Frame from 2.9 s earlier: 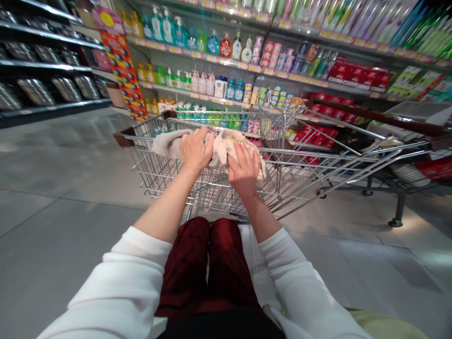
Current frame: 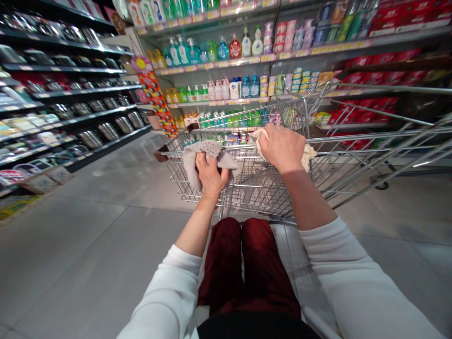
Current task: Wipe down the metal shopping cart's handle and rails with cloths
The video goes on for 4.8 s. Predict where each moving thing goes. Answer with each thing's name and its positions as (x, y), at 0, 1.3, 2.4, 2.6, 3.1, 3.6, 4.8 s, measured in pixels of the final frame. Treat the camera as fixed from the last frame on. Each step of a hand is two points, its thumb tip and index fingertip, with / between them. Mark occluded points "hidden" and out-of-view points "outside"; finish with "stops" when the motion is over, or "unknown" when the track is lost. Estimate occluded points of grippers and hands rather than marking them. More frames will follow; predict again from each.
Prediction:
grey cloth: (205, 158) (205, 178) (195, 188) (183, 179) (184, 178) (163, 169) (180, 183)
left hand: (223, 169)/(217, 158) (215, 181)/(209, 173) (202, 194)/(203, 183) (193, 182)/(191, 170) (195, 182)/(188, 170) (172, 172)/(164, 163) (175, 181)/(173, 175)

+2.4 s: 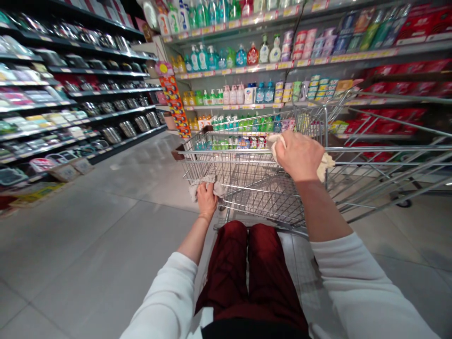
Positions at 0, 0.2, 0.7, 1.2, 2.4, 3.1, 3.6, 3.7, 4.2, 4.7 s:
grey cloth: (206, 187) (196, 177) (196, 176) (177, 166) (192, 181) (187, 182) (196, 184) (198, 186) (203, 198) (211, 190)
cream spotted cloth: (299, 154) (299, 154) (299, 154) (300, 155) (302, 156) (300, 155) (301, 155) (299, 154) (298, 150) (301, 141)
metal shopping cart: (284, 173) (284, 172) (283, 172) (284, 173) (283, 173) (282, 173) (282, 173) (282, 173) (281, 169) (283, 159)
left hand: (212, 193)/(213, 183) (204, 180)/(204, 169) (206, 181)/(200, 169) (186, 169)/(179, 161) (187, 179)/(186, 172) (187, 182)/(183, 178) (208, 190)/(205, 186) (208, 192)/(205, 187) (206, 193)/(207, 188) (212, 189)/(213, 182)
right hand: (281, 140)/(284, 143) (281, 140)/(284, 143) (282, 140)/(284, 143) (281, 140)/(284, 143) (282, 141)/(284, 143) (281, 141)/(282, 143) (281, 141)/(284, 142) (280, 141)/(283, 142) (280, 138)/(283, 139) (285, 130)/(288, 132)

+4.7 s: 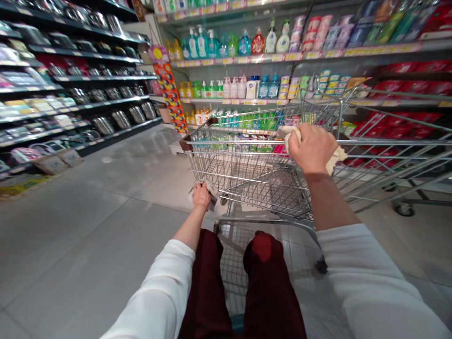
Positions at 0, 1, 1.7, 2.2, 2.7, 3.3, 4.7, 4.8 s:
grey cloth: (206, 194) (218, 187) (215, 182) (213, 182) (209, 178) (215, 182) (209, 183) (208, 185)
cream spotted cloth: (313, 148) (234, 179) (242, 190) (236, 191) (232, 190) (235, 195) (222, 206) (226, 198)
metal shopping cart: (290, 168) (276, 153) (266, 155) (260, 155) (256, 156) (258, 157) (248, 160) (247, 160)
left hand: (207, 192)/(208, 185) (216, 186)/(218, 181) (215, 183)/(214, 177) (213, 184)/(212, 180) (210, 178)/(208, 175) (215, 183)/(214, 182) (208, 185)/(209, 188) (206, 187)/(208, 189)
right hand: (295, 134)/(297, 135) (239, 185)/(233, 184) (245, 182)/(246, 181) (236, 187)/(234, 185) (234, 188)/(232, 186) (234, 192)/(231, 190) (223, 201)/(215, 200) (229, 195)/(224, 193)

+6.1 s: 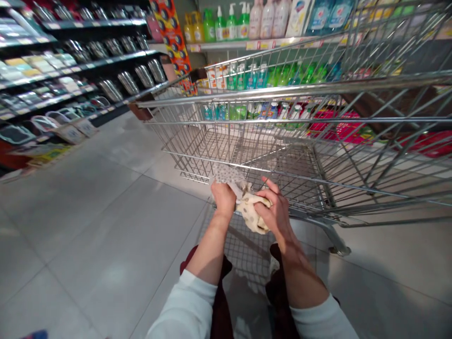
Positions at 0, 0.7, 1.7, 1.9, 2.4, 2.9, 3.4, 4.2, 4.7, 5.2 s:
grey cloth: (230, 179) (224, 178) (221, 200) (221, 198) (229, 194) (225, 182) (224, 177) (238, 180) (243, 178) (238, 194)
cream spotted cloth: (254, 212) (243, 214) (240, 212) (240, 212) (242, 211) (241, 219) (260, 200) (262, 212) (261, 210) (261, 207)
metal shopping cart: (284, 146) (273, 144) (269, 141) (268, 142) (272, 143) (273, 144) (272, 140) (271, 138) (274, 135) (275, 133)
left hand: (232, 183)/(233, 187) (225, 183)/(227, 185) (217, 208)/(216, 199) (226, 206)/(224, 183) (235, 192)/(232, 182) (232, 187)/(234, 176) (236, 187)/(234, 175) (245, 190)/(249, 177) (250, 193)/(252, 178) (243, 200)/(245, 188)
right hand: (257, 203)/(253, 199) (244, 206)/(240, 202) (240, 204)/(236, 201) (242, 204)/(236, 196) (241, 197)/(234, 188) (241, 205)/(233, 202) (273, 197)/(267, 187) (267, 200)/(261, 194) stops

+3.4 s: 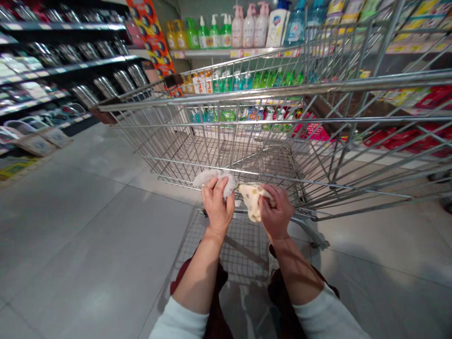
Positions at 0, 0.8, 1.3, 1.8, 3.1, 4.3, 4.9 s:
grey cloth: (215, 180) (230, 182) (234, 179) (230, 197) (233, 195) (234, 189) (249, 198)
cream spotted cloth: (253, 201) (255, 212) (255, 210) (254, 208) (255, 189) (287, 189) (266, 198)
left hand: (228, 189)/(225, 178) (238, 192)/(240, 178) (242, 194)/(244, 180) (236, 202)/(237, 190) (232, 192)/(235, 180) (235, 192)/(233, 181) (249, 198)/(249, 180)
right hand: (265, 196)/(258, 187) (259, 199)/(253, 195) (259, 199)/(252, 193) (260, 197)/(254, 192) (257, 196)/(250, 180) (286, 193)/(278, 183) (266, 203)/(258, 194)

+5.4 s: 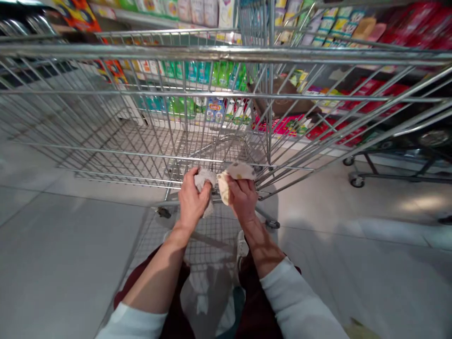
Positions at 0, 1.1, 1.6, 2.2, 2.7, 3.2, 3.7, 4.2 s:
grey cloth: (205, 183) (203, 182) (202, 182) (224, 185) stops
cream spotted cloth: (234, 178) (259, 177) (236, 191) (282, 176) (240, 191) (276, 173) (247, 198) (280, 177)
metal shopping cart: (205, 122) (206, 121) (208, 123) (219, 124) (224, 124) stops
left hand: (206, 182)/(199, 168) (206, 180)/(199, 169) (204, 180)/(197, 168) (227, 186)/(222, 167) stops
right hand: (230, 186)/(224, 178) (253, 182)/(248, 170) (233, 195)/(228, 185) (276, 176)/(282, 164) (238, 196)/(232, 191) (268, 180)/(265, 172) (249, 196)/(243, 188) (275, 184)/(272, 173)

